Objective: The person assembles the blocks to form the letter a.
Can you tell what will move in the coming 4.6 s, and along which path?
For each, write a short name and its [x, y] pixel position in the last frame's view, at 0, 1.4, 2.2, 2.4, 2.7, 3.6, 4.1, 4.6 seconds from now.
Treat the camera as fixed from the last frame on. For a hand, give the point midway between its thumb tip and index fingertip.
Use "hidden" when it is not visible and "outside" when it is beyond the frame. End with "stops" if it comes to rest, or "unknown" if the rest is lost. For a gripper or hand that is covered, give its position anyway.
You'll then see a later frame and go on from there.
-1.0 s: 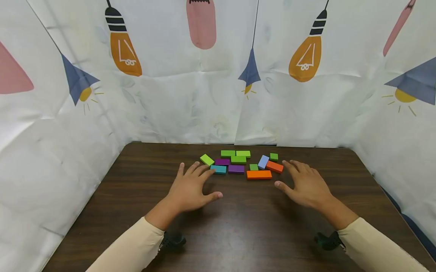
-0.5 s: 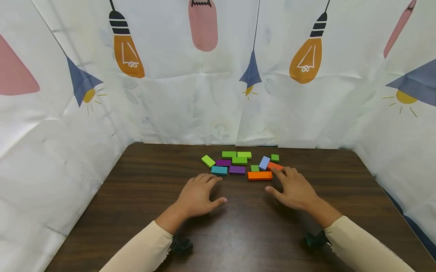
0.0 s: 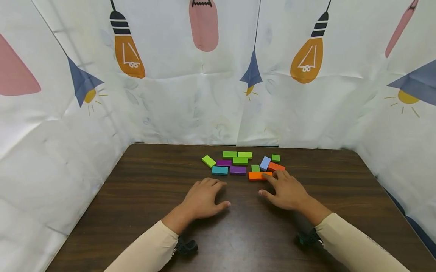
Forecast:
small green square block: [255, 168] [255, 168] [255, 168] [255, 168] [255, 168] [255, 168] [250, 165] [266, 166]
left hand: [221, 195] [234, 200] [252, 196] stops
right hand: [256, 185] [255, 182] [254, 181] [254, 181] [254, 181] [243, 168] [244, 167] [261, 171]

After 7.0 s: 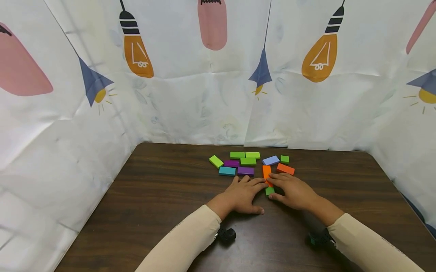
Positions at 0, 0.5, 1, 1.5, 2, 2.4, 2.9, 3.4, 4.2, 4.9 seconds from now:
violet block: [246, 172] [246, 172] [246, 172] [247, 171] [248, 171] [248, 171] [249, 171] [254, 169] [256, 165] [257, 165]
left hand: [262, 199] [262, 199] [252, 185] [238, 174] [238, 174] [238, 173] [239, 172] [243, 170] [246, 168] [248, 168]

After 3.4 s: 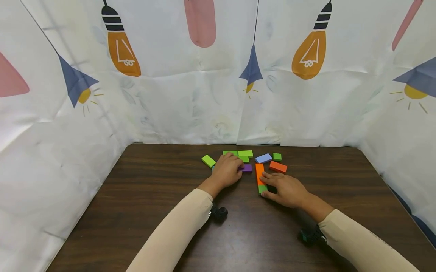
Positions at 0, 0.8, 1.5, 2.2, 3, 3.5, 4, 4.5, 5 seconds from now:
green rectangular block: [243, 159] [244, 157] [245, 157] [244, 157] [232, 158] stops
left hand: [236, 170] [239, 167] [240, 166] [235, 161] [222, 161] [224, 164] stops

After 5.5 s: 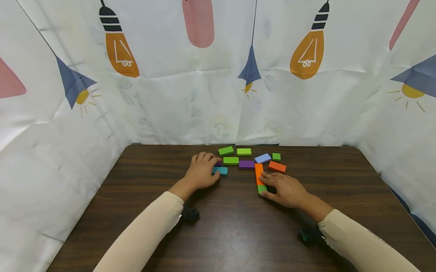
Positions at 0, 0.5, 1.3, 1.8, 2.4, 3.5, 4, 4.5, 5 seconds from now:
teal block: [220, 171] [220, 171] [221, 177] [223, 180] [226, 183] [241, 199] [255, 205] [262, 207] [264, 208]
left hand: [213, 166] [210, 175] [213, 179] [216, 183] [217, 185] [233, 201] [248, 209] [255, 211] [257, 212]

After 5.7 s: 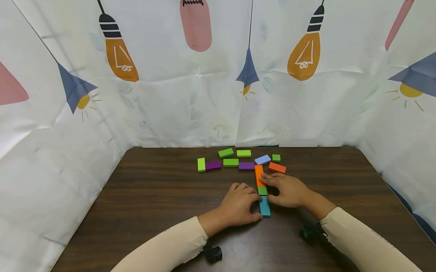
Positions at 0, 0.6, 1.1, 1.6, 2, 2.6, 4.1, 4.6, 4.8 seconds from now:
magenta-purple block: [213, 165] [213, 165] [213, 165] [213, 165] [213, 165] [215, 165] [234, 182] [242, 187] [245, 188]
left hand: [257, 211] [256, 210] [251, 202] [222, 182] [208, 171] [207, 169] [226, 185] [235, 189] [237, 191]

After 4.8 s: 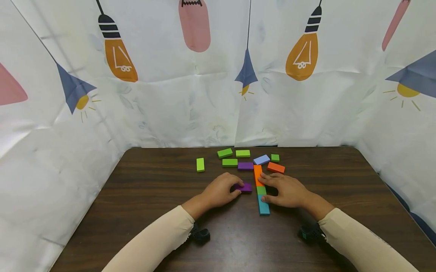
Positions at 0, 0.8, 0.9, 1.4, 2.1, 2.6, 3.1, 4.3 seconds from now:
left hand: [236, 191] [241, 194] [241, 194] [241, 194] [229, 182] [205, 170] [196, 167] [199, 171]

